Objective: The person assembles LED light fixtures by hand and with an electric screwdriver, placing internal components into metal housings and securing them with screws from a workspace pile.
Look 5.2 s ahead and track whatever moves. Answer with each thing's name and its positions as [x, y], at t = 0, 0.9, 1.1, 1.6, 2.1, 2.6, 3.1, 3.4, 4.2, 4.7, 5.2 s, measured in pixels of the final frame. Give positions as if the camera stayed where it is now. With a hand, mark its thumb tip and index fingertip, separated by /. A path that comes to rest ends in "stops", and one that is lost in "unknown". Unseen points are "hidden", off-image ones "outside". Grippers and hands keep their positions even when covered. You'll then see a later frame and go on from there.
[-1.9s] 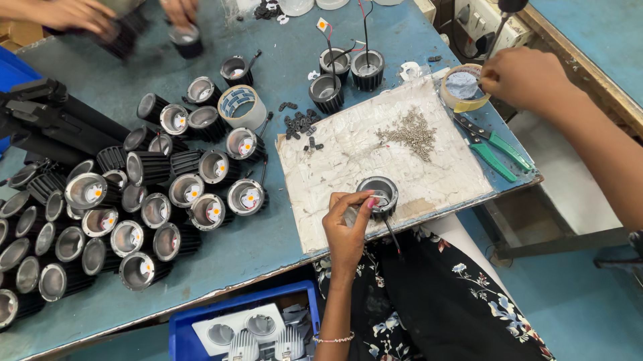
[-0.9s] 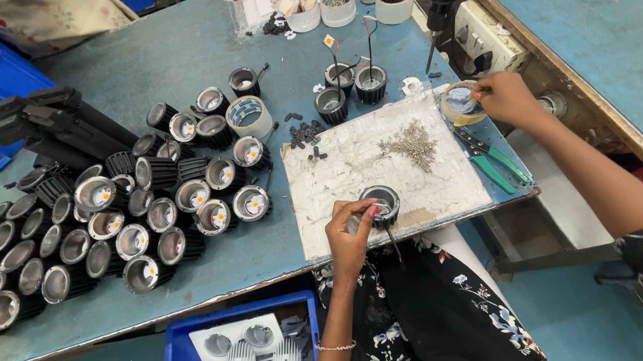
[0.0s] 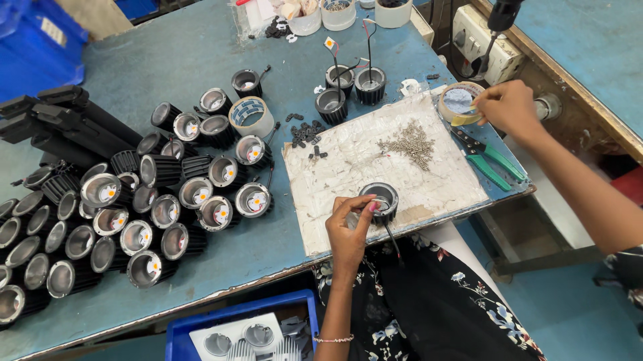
thin paste applicator stick: [468, 104] [447, 137] [428, 186] [399, 211] [393, 214] [387, 212] [391, 212] [399, 210] [395, 209] [396, 214] [395, 208]
right hand: [483, 103]/[476, 105] [471, 138]/[461, 134] [455, 189]/[447, 181] [421, 215]/[414, 205] [417, 227]/[408, 214] [414, 233]/[403, 217] [425, 237]/[408, 218] [429, 220]/[418, 207] [425, 217]/[413, 204] [427, 232]/[414, 217] [421, 216]/[414, 204]

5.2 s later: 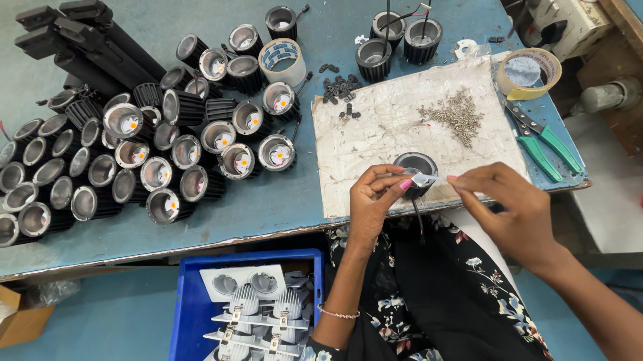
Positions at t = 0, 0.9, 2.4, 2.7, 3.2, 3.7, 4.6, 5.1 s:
black finned metal light housing: [415, 172] [415, 172] [416, 206] [410, 205] [418, 211] [418, 212] [408, 208] [407, 207]
square white and yellow LED chip: [420, 179] [417, 176] [418, 206] [418, 206] [417, 207] [417, 210] [408, 208] [406, 210]
thin paste applicator stick: [435, 179] [478, 153] [516, 84] stops
left hand: [407, 183]/[401, 170] [406, 183]/[400, 170] [426, 228]/[412, 203] [423, 233]/[411, 202] [422, 234]/[413, 205] [421, 231]/[411, 205] [409, 230]/[397, 204] [410, 228]/[398, 207]
right hand: [459, 191]/[455, 177] [467, 157]/[464, 147] [431, 206]/[436, 210] [424, 211]/[429, 206] [430, 217]/[431, 208] [420, 230]/[424, 213] [422, 236]/[423, 211] [419, 235]/[416, 204]

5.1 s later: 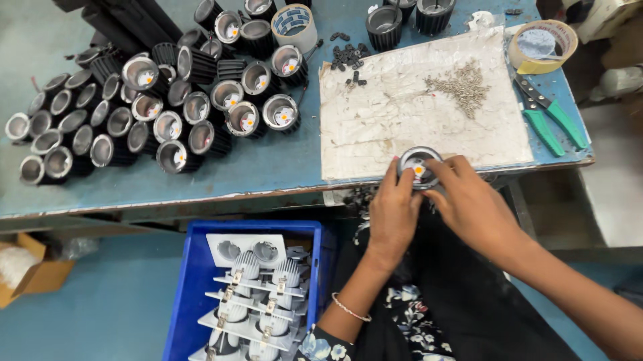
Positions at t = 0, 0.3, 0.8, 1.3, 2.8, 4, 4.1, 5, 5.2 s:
black finned metal light housing: [420, 168] [420, 161] [422, 164] [424, 161] stops
square white and yellow LED chip: [419, 170] [418, 165] [419, 165] [425, 161] [423, 151] [421, 154] stops
white plastic LED holder ring: [373, 9] [373, 9] [373, 9] [373, 9] hidden [452, 126] [453, 124] [455, 120] [449, 112]
left hand: [421, 191]/[411, 168] [420, 188]/[411, 166] [421, 190]/[416, 165] [429, 184]/[417, 162] [426, 175]/[418, 157] [427, 178]/[409, 137] [426, 177]/[414, 141] [424, 180]/[421, 152] [423, 181]/[420, 151]
right hand: [428, 195]/[430, 165] [425, 190]/[430, 166] [429, 193]/[430, 162] [440, 174]/[441, 158] [377, 10]/[382, 10] [464, 148]/[452, 130] [462, 145]/[450, 127] [459, 144]/[455, 124] [459, 149]/[454, 123]

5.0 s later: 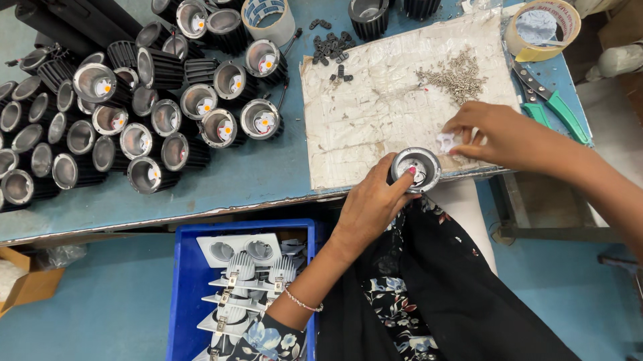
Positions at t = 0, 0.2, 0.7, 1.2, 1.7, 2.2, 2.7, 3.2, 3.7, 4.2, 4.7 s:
white plastic LED holder ring: [447, 141] [444, 145] [404, 173] [406, 174] [407, 174] [414, 173] [415, 163] [415, 156] stops
left hand: [416, 197]/[411, 168] [415, 198]/[409, 168] [415, 196]/[398, 164] [413, 198]/[407, 167] [414, 200]/[410, 170] [410, 198]/[413, 175] [409, 199]/[411, 169] [407, 200]/[410, 167] [408, 202]/[412, 169] [407, 199]/[411, 167] [400, 192]/[411, 172]
right hand: [449, 154]/[442, 130] [452, 166]/[443, 135] [424, 183]/[415, 169] [417, 180]/[414, 170] [452, 171]/[455, 163] [464, 148]/[463, 138] [446, 183]/[436, 169] [441, 195]/[425, 174] [442, 191]/[424, 169] [449, 186]/[424, 169] [460, 171]/[444, 158]

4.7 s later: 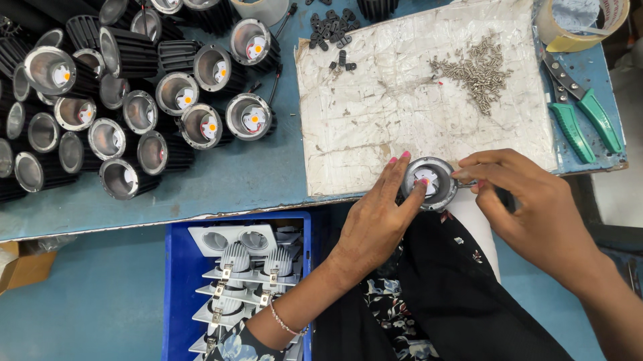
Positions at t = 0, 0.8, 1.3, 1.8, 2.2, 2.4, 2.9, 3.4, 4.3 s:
black finned metal light housing: [429, 185] [429, 184] [436, 148] [420, 158] [421, 166] [423, 169] [428, 170] stops
white plastic LED holder ring: [426, 182] [425, 180] [432, 147] [416, 159] [417, 165] [418, 168] [422, 169] stops
left hand: [407, 203]/[421, 182] [408, 204]/[419, 179] [424, 184]/[428, 150] [419, 189]/[419, 159] [414, 190]/[413, 165] [418, 192]/[415, 169] [426, 197]/[418, 174] [429, 196]/[419, 174] [434, 198]/[423, 170]
right hand: [479, 188]/[461, 173] [452, 213]/[453, 173] [441, 185]/[462, 121] [430, 191]/[444, 133] [431, 199]/[443, 140] [433, 201]/[446, 145] [375, 79]/[369, 73] [340, 80]/[339, 74] outside

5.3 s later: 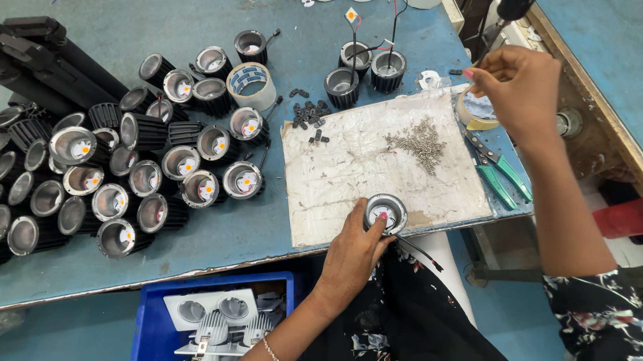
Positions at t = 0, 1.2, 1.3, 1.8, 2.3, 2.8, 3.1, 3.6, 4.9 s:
green electric screwdriver: [513, 8] [498, 68] [489, 94] [450, 126] [446, 126] [429, 119] [449, 115] [468, 122] [440, 122]
right hand: [469, 70]/[476, 71] [553, 53]/[499, 39] [533, 85]/[475, 72] [472, 146]/[429, 125] [465, 136]/[426, 125] [439, 157]/[403, 125] [480, 134]/[422, 120] [503, 143]/[440, 124] [461, 147]/[414, 116]

